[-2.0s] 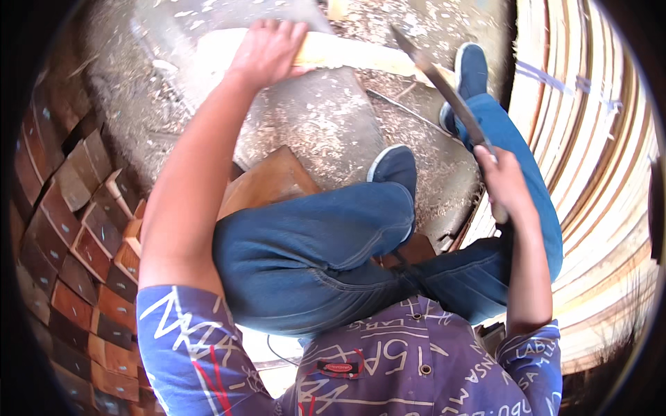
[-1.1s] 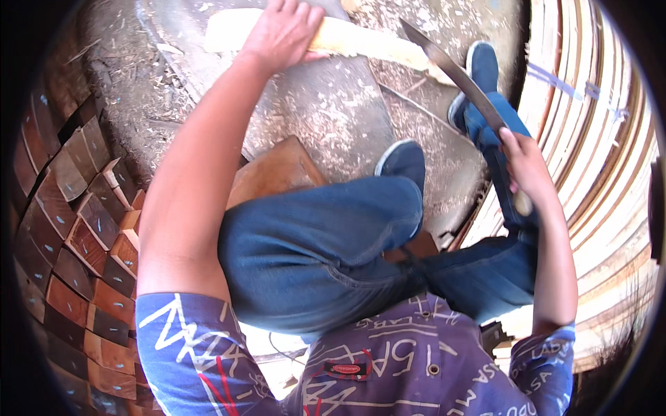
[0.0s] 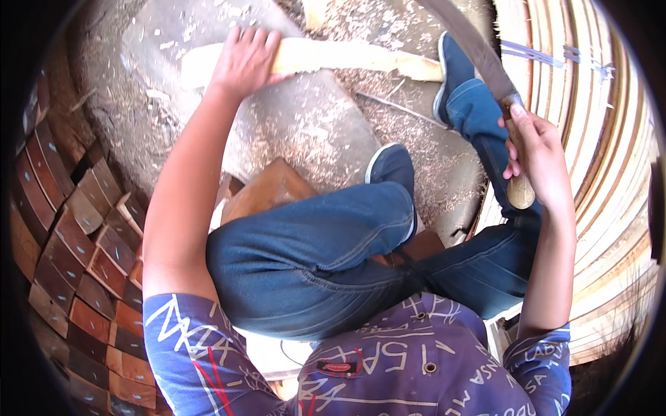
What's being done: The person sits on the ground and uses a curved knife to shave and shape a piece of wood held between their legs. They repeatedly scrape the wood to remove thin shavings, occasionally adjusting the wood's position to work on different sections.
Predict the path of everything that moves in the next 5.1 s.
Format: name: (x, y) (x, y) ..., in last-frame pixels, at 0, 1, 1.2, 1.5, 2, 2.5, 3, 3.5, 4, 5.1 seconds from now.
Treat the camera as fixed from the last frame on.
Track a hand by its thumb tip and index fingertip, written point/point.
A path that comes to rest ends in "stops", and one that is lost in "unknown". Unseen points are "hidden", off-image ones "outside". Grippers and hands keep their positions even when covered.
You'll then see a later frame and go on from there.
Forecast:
machete with wooden handle: (491, 71) (510, 60) (445, 108) (501, 69) (456, 92) (438, 112) (508, 268) (497, 344) (501, 373) (519, 210)
long pale carved wood piece: (317, 55) (318, 53) (320, 55) (319, 52) (316, 53) (334, 52) (364, 53) stops
left hand: (291, 68)/(272, 37) (292, 67)/(260, 40) (296, 70)/(263, 44) (298, 68)/(265, 41) (295, 66)/(264, 38) (285, 81)/(269, 24) (301, 274)/(239, 245) (314, 281)/(261, 272) (308, 272)/(251, 260) (292, 263)/(235, 261)
right hand: (515, 106)/(503, 130) (527, 100)/(506, 112) (489, 116)/(470, 139) (502, 106)/(484, 126) (478, 117)/(479, 145) (446, 145)/(442, 160) (461, 303)/(463, 292) (442, 351)/(451, 341) (413, 364)/(423, 347) (522, 230)/(525, 226)

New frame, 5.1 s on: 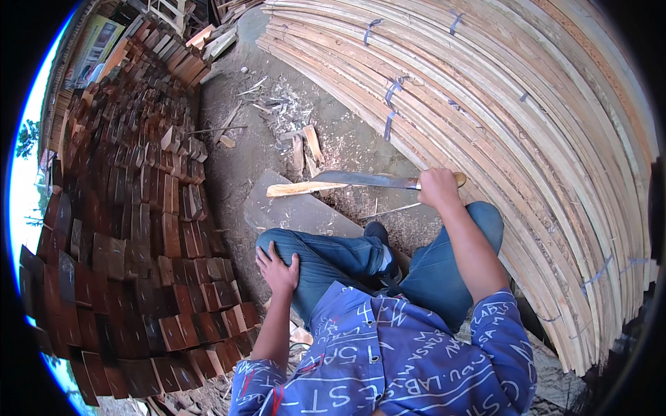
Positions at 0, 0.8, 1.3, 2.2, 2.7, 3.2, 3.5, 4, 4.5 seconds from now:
machete with wooden handle: (387, 181) (391, 141) (356, 131) (360, 182) (365, 188) (361, 193) (366, 201) (359, 190) (358, 201)
long pale carved wood piece: (315, 186) (315, 186) (315, 186) (318, 191) (326, 209) (326, 213) (326, 216) (321, 212) (320, 210)
left hand: (295, 256)/(270, 242) (263, 251)/(247, 240) (289, 216)/(284, 208) (309, 203)/(304, 192) (315, 231)/(304, 226) (316, 235)/(306, 231) (318, 239)/(308, 235) (313, 232)/(306, 229) (303, 233)/(300, 228)
right hand: (428, 190)/(428, 187) (435, 172)/(441, 163) (375, 158)/(387, 156) (372, 205)/(380, 209) (377, 200)/(389, 212) (374, 202)/(385, 216) (379, 207)/(393, 219) (375, 198)/(383, 211) (372, 209)/(383, 223)

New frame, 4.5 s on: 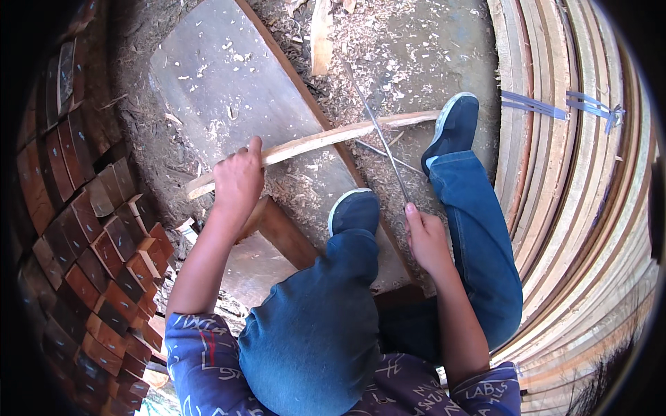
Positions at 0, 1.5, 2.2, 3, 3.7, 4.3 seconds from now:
machete with wooden handle: (389, 154) (380, 114) (388, 139) (389, 142) (332, 117) (382, 139)
long pale carved wood piece: (310, 142) (308, 141) (316, 141) (323, 139) (314, 141) (319, 142)
left hand: (256, 161)/(252, 152) (258, 161)/(253, 159) (262, 164)/(258, 161) (267, 165)/(259, 160) (261, 171)/(253, 165) (265, 166)/(259, 162)
right hand: (409, 207)/(407, 232) (402, 180)/(399, 208) (402, 191)/(407, 207) (398, 190)/(400, 206) (376, 189)/(383, 199) (400, 210)/(404, 215)

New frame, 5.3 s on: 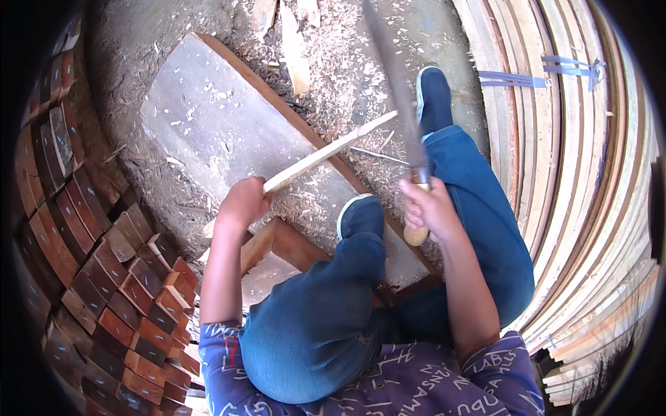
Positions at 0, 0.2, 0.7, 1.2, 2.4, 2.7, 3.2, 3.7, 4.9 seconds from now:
machete with wooden handle: (408, 123) (409, 140) (394, 162) (399, 164) (391, 167) (390, 135) (379, 147) stops
long pale carved wood piece: (308, 162) (308, 160) (307, 162) (307, 163) (308, 164) (306, 163) (305, 164) (297, 152) (300, 157)
left hand: (267, 193)/(261, 188) (267, 197)/(261, 190) (267, 198)/(263, 191) (268, 197)/(263, 191) (271, 202)/(269, 190) (267, 199)/(265, 189) (269, 198)/(266, 188) (255, 181)/(257, 174) (264, 188)/(265, 174)
right hand: (400, 181)/(408, 191) (395, 198)/(408, 208) (392, 203)/(400, 218) (414, 187)/(409, 222) (413, 199)/(411, 230) (408, 191)/(409, 221) (408, 205)/(413, 223) (408, 204)/(416, 203) (413, 200)/(423, 200)

